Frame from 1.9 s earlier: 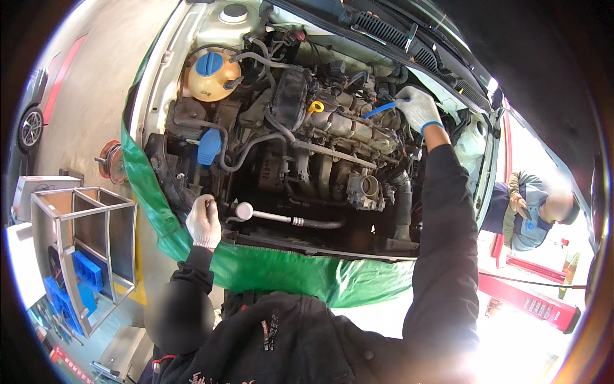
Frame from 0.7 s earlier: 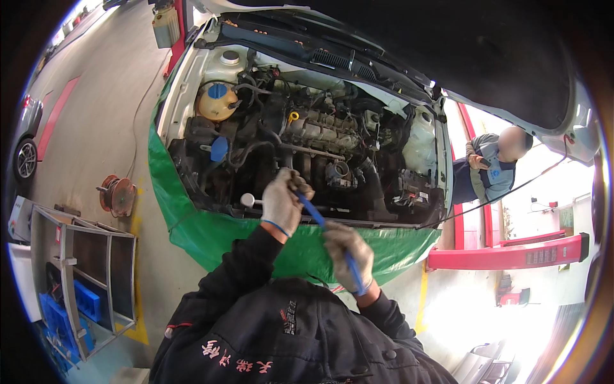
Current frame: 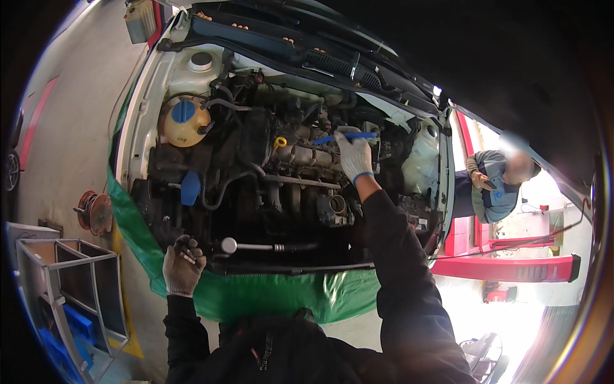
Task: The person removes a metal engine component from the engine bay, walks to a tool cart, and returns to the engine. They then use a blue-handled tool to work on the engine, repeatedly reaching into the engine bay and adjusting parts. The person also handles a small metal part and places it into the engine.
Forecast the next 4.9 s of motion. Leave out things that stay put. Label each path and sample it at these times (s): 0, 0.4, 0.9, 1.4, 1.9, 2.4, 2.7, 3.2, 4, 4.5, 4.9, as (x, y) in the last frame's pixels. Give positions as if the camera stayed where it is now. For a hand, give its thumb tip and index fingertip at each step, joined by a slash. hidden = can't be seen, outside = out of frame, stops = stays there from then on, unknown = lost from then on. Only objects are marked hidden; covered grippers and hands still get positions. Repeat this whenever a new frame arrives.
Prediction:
blue rubber hose tool: (343, 136) (324, 130) (319, 130) (315, 130) (309, 131) (314, 134) (318, 134) (317, 133) stops
left hand: (169, 245)/(184, 236) (177, 248)/(188, 247) (181, 247)/(190, 244) (182, 248)/(190, 246) (184, 248)/(190, 247) (185, 248)/(193, 245) stops
right hand: (338, 135)/(338, 133) (313, 133)/(317, 139) (306, 135)/(307, 134) (306, 140)/(311, 139) (308, 138)/(305, 135) (314, 119)/(319, 123) (324, 121)/(333, 121) (323, 124)/(325, 121) (318, 118)/(322, 116) stops

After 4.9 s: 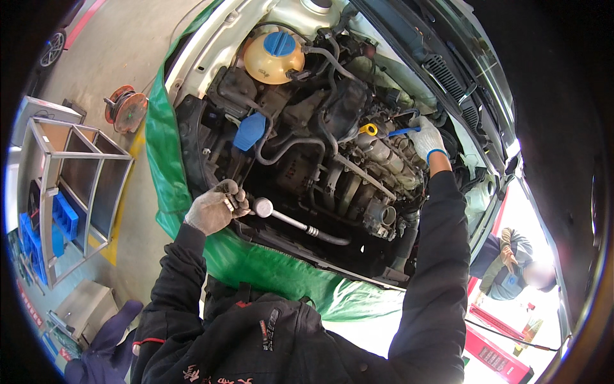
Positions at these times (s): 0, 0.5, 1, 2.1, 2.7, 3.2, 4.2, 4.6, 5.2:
blue rubber hose tool: (404, 132) (401, 134) (402, 132) (400, 132) (400, 132) (400, 133) (420, 129) (460, 183) (359, 332)
bunch of spark plugs: (230, 203) (230, 203) (230, 202) (231, 202) (230, 202) (231, 203) (230, 204) (286, 224) (305, 301)
left hand: (221, 194)/(231, 192) (221, 194)/(231, 192) (222, 194)/(231, 191) (222, 193)/(233, 191) (222, 193)/(231, 192) (222, 194)/(231, 192) (222, 192)/(229, 194) (289, 202)/(306, 200) (310, 282)/(333, 280)
right hand: (411, 125)/(415, 123) (410, 127)/(417, 128) (409, 127)/(413, 126) (409, 121)/(413, 120) (411, 122)/(416, 124) (412, 128)/(415, 124) (438, 127)/(442, 125) (492, 215)/(489, 208) (386, 355)/(387, 336)

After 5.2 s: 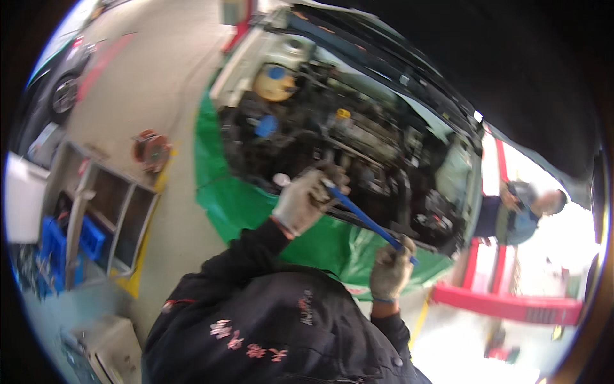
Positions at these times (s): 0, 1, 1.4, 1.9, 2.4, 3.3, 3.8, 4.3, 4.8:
blue rubber hose tool: (368, 221) (395, 153) (375, 106) (363, 103) (356, 109) (352, 110) (357, 107) (352, 108) (351, 108)
bunch of spark plugs: (318, 193) (250, 181) (252, 187) (250, 192) (252, 191) (255, 188) stops
left hand: (317, 170)/(332, 168) (237, 167)/(249, 166) (240, 176)/(253, 177) (237, 182)/(249, 183) (239, 182)/(252, 183) (241, 180)/(254, 180) (244, 179)/(256, 179) stops
right hand: (405, 250)/(401, 238) (384, 151)/(386, 146) (367, 105)/(368, 107) (353, 106)/(355, 110) (353, 120)/(353, 119) (352, 111)/(352, 112) (349, 107)/(352, 110) (356, 102)/(358, 101) (355, 103)/(358, 102)

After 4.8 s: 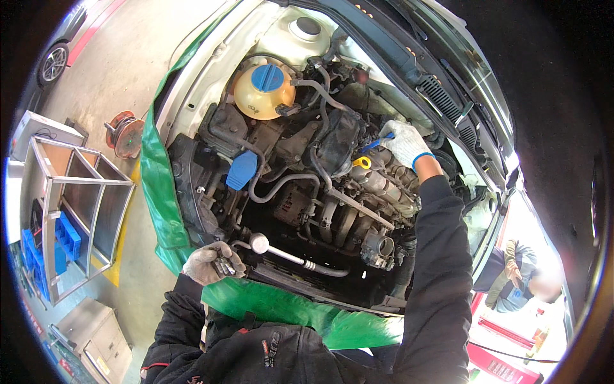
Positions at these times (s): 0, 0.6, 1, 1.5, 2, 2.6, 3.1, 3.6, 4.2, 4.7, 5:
blue rubber hose tool: (375, 143) (374, 141) (397, 116) (397, 141) (398, 141) (379, 140) (390, 136) (385, 140) (382, 144) (379, 138) (378, 142)
right hand: (383, 139)/(387, 135) (387, 140)/(388, 133) (410, 121)/(411, 119) (415, 130)/(415, 132) (417, 132)/(420, 133) (382, 133)/(391, 134) (374, 145)/(373, 139) (374, 149)/(368, 144) (385, 136)/(393, 138) (383, 138)/(384, 134) (386, 140)/(386, 138)

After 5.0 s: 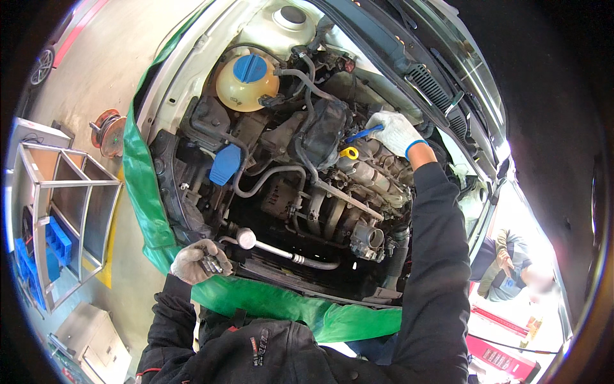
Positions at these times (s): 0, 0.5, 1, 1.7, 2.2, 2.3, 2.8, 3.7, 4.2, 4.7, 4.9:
blue rubber hose tool: (366, 132) (364, 134) (429, 90) (294, 305) (282, 290) (274, 290) (212, 283) (74, 281) (27, 205) (45, 214) (44, 215)
bunch of spark plugs: (212, 264) (212, 263) (214, 263) (222, 276) (227, 336) (217, 343) (174, 361) (99, 335) (42, 295) hidden hidden
left hand: (196, 251)/(211, 252) (199, 250)/(214, 250) (201, 254)/(212, 248) (215, 262)/(225, 261) (234, 328)/(236, 329) (223, 335)/(224, 335) (171, 356)/(173, 349) (92, 332)/(89, 321) (43, 296)/(39, 287) (47, 274)/(48, 268) (50, 276)/(51, 273)
right hand: (374, 130)/(374, 128) (376, 130)/(377, 126) (443, 122)/(445, 116) (333, 315)/(327, 310) (317, 305)/(311, 299) (311, 306)/(305, 301) (251, 298)/(246, 292) (97, 303)/(89, 293) (35, 220)/(39, 220) (51, 211)/(55, 209) (48, 213)/(53, 211)

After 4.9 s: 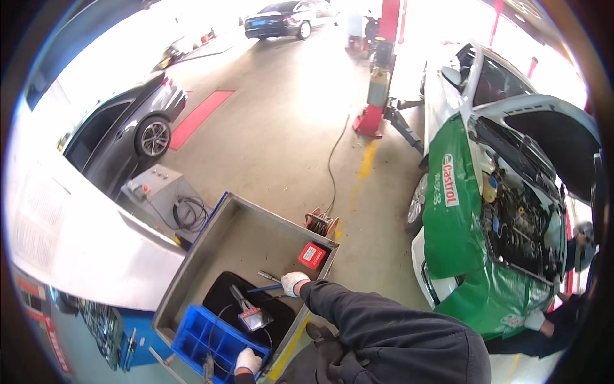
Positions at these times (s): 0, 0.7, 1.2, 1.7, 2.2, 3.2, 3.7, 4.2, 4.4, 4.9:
blue rubber hose tool: (267, 288) (374, 280) (473, 294) (488, 228) (484, 213) (479, 221) stops
metal spark plug socket with extension bar: (270, 276) (381, 275) (482, 303) (521, 289) (542, 219) hidden hidden hidden hidden hidden
left hand: (257, 357)/(253, 355) (362, 314)/(359, 293) (484, 302)/(482, 305) (489, 239)/(486, 232) (480, 225)/(484, 219) (477, 234)/(481, 226) stops
right hand: (284, 286)/(288, 286) (381, 312)/(378, 302) (473, 321)/(468, 316) (517, 304)/(515, 301) (544, 228)/(543, 230) (507, 207)/(507, 208) stops

